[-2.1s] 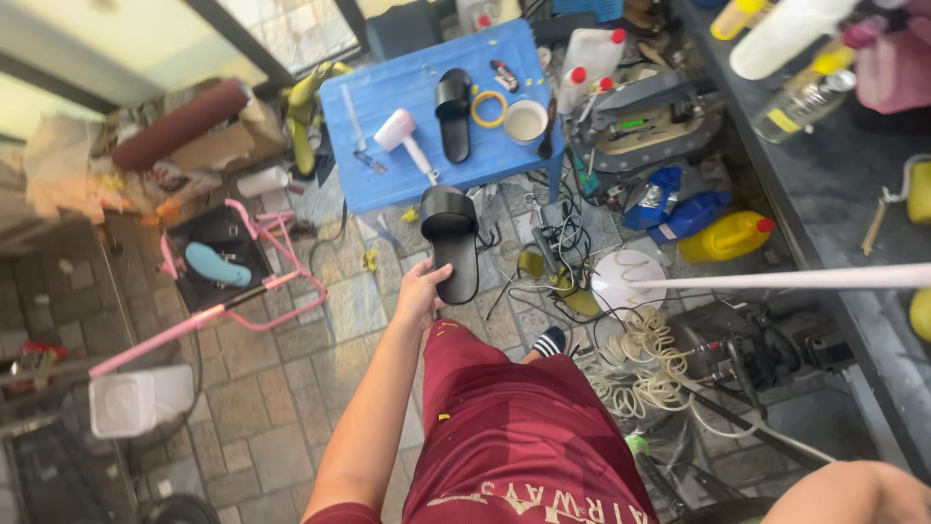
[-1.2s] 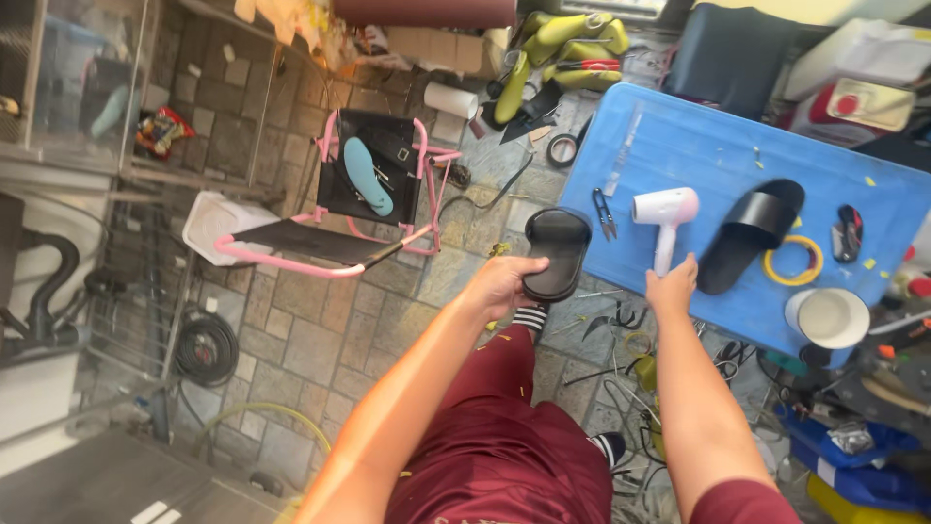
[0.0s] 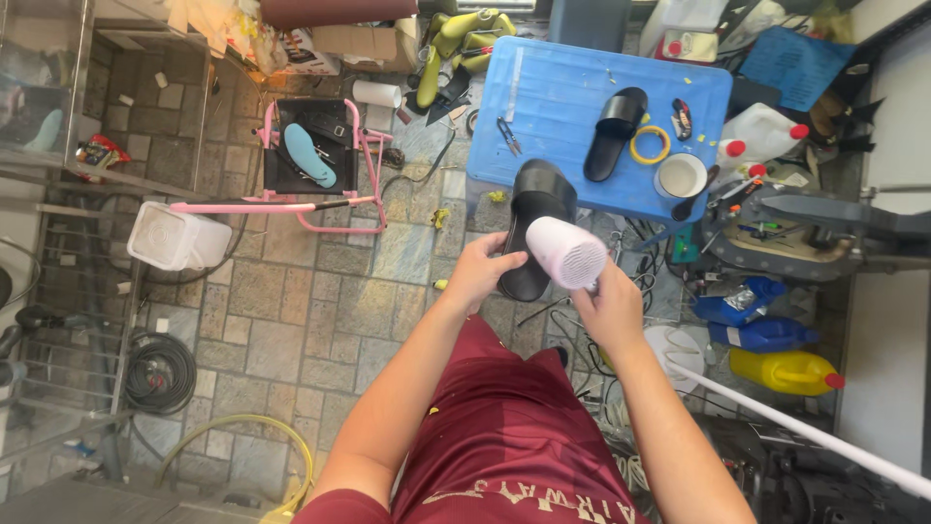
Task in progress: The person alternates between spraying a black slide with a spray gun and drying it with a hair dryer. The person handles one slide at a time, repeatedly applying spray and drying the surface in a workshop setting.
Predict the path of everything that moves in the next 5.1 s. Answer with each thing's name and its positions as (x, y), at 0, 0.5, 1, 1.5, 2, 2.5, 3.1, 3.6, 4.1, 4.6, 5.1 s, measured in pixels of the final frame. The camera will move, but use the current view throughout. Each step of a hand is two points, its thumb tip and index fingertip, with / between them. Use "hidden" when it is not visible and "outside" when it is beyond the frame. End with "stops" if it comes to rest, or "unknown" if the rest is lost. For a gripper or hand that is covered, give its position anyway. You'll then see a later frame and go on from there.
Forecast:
black slide sandal: (535, 229) (531, 222) (530, 216) (539, 211) (545, 211) (553, 215) (550, 216) (547, 216) (550, 221) (554, 222) (562, 227)
white and pink hair dryer: (567, 255) (550, 309) (535, 302) (547, 296) (563, 294) (568, 298) (571, 304) (574, 300) (581, 294) stops
left hand: (524, 256)/(524, 238) (520, 278)/(511, 241) (520, 269)/(511, 234) (534, 270)/(518, 235) (544, 269)/(525, 233) (547, 273)/(531, 238) (543, 272)/(529, 234) (538, 267)/(526, 233) (545, 269)/(531, 236) (546, 272)/(535, 239) (547, 275)/(511, 222)
right hand: (573, 282)/(586, 256) (546, 317)/(561, 287) (543, 309)/(558, 282) (555, 301)/(572, 275) (561, 297)/(578, 273) (562, 297)/(579, 271) (568, 301)/(582, 272) (572, 295)/(579, 269) (578, 291)/(581, 267) stops

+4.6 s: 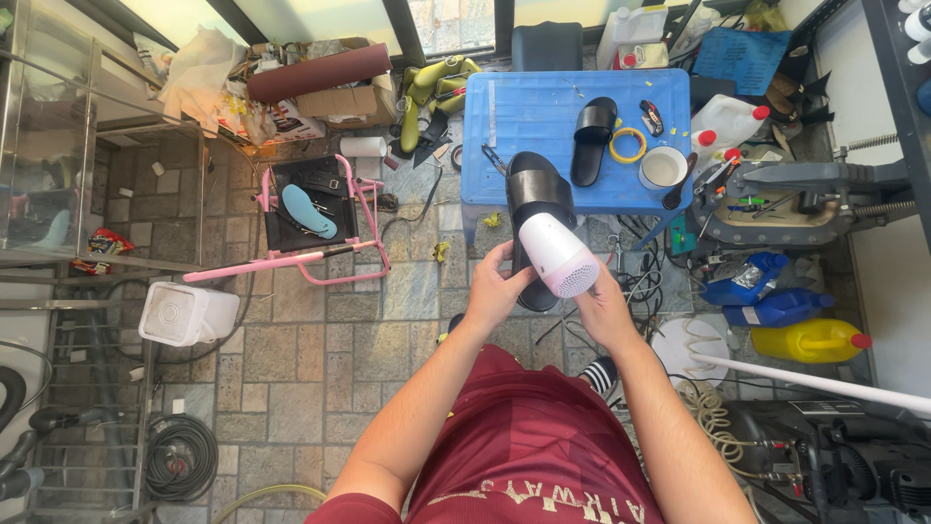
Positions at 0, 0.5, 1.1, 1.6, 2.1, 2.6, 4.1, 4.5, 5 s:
black slide sandal: (537, 221) (545, 224) (544, 226) (542, 228) (544, 229) (539, 221) (542, 222) (550, 221) (557, 225)
white and pink hair dryer: (560, 256) (563, 255) (557, 257) (552, 254) (537, 250) (544, 244) (556, 243) (558, 246) (576, 244)
left hand: (536, 268)/(522, 240) (537, 271)/(497, 226) (536, 271)/(508, 244) (535, 267)/(506, 246) (537, 270)/(507, 248) (536, 262)/(505, 249) (539, 258)/(506, 247) stops
right hand: (568, 282)/(566, 258) (571, 282)/(572, 260) (567, 282)/(569, 262) (569, 283)/(575, 252) (559, 278)/(572, 249) (562, 276)/(577, 249) (571, 275)/(588, 251) (573, 281)/(584, 252) (593, 276)/(601, 246)

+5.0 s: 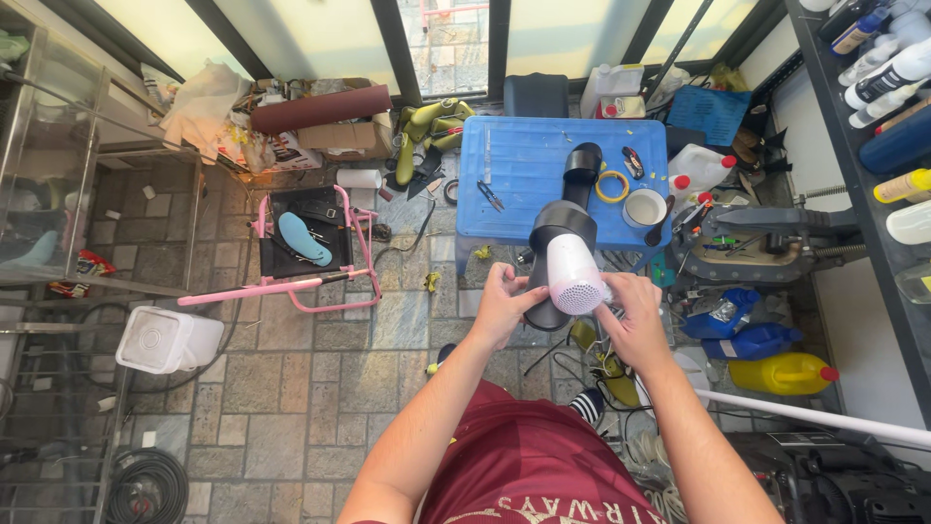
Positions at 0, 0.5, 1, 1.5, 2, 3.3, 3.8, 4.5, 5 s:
white and pink hair dryer: (576, 275) (590, 287) (603, 299) (587, 287) (584, 276) (579, 274) (578, 277) (576, 276) (567, 277)
left hand: (542, 287)/(514, 277) (546, 289)/(520, 273) (553, 302)/(515, 253) (556, 295)/(525, 258) (555, 288)/(531, 254) (554, 289)/(540, 257) stops
right hand: (593, 306)/(599, 277) (609, 319)/(615, 290) (628, 328)/(630, 299) (613, 311)/(615, 284) (610, 299)/(612, 272) (604, 295)/(607, 270) (604, 294)/(603, 269) (600, 294)/(601, 270) (594, 302)/(595, 275)

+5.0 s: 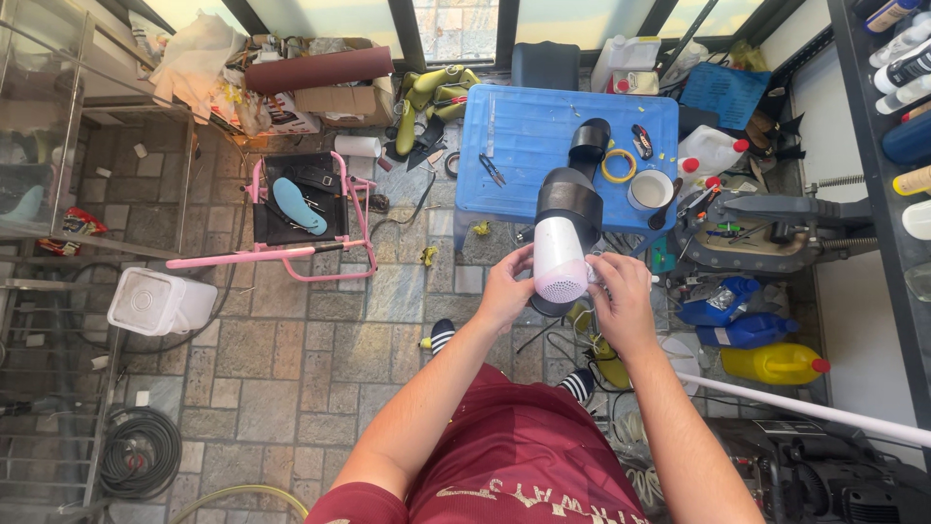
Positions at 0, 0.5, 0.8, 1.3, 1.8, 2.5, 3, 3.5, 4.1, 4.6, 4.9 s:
white and pink hair dryer: (561, 261) (565, 258) (565, 257) (564, 256) (569, 257) (582, 258) (560, 262) (562, 261) (566, 261) (573, 256) (578, 251)
right hand: (588, 287)/(590, 259) (587, 288)/(595, 259) (585, 290)/(596, 261) (581, 292)/(595, 263) (581, 291)/(598, 263) (589, 292)/(606, 265) (570, 298)/(584, 270) (572, 296)/(587, 269) (580, 296)/(593, 266) (586, 287)/(596, 258) (589, 280)/(598, 253)

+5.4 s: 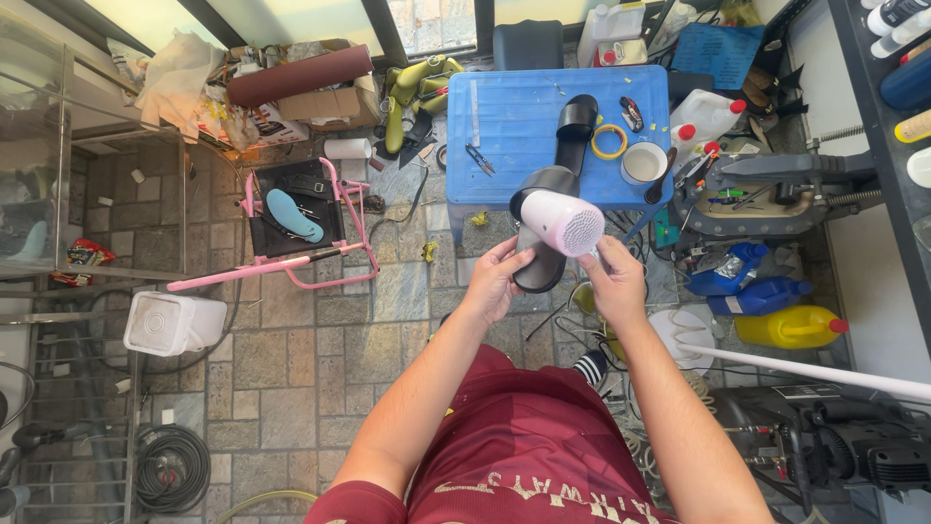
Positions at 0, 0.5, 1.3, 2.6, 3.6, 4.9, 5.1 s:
black slide sandal: (544, 229) (544, 240) (642, 279) (712, 326) (661, 298) (628, 256) (629, 255)
white and pink hair dryer: (563, 226) (589, 225) (898, 340) outside stops
metal spray gun with cup: hidden hidden hidden hidden outside (882, 421) (857, 352)
left hand: (528, 251)/(524, 236) (535, 248)/(537, 241) (626, 289)/(630, 279) (668, 324)/(698, 279) (655, 268)/(628, 232) (593, 237)/(568, 230) (593, 236)/(562, 229)
right hand: (579, 256)/(581, 235) (597, 259)/(609, 236) (801, 354)/(821, 353) (815, 334)/(807, 309) (890, 480)/(890, 503) (764, 403)/(777, 388) (751, 354)/(752, 344)

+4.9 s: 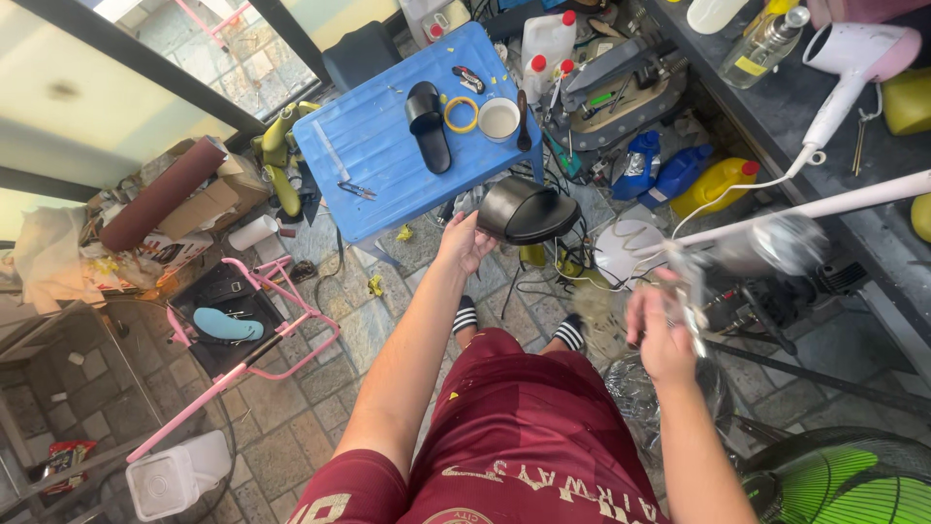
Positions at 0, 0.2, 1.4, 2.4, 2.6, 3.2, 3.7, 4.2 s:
black slide sandal: (519, 213) (519, 211) (510, 207) (502, 206) (503, 206) (498, 203) (496, 206) (515, 212)
metal spray gun with cup: (698, 279) (625, 237) (578, 223) (562, 233) (566, 224) (563, 228) (561, 237) (571, 217)
left hand: (477, 212)/(460, 215) (475, 211)/(453, 217) (472, 206)/(443, 213) (469, 200)/(443, 199) (467, 197)/(438, 190) (460, 194)/(434, 180) (460, 198)/(436, 183) (479, 217)/(479, 217)
right hand: (653, 296)/(660, 276) (609, 262)/(610, 253) (565, 243)/(571, 262) (563, 251)/(570, 276) (571, 242)/(563, 256) (566, 246)/(569, 263) (570, 255)/(569, 271) (564, 237)/(568, 255)

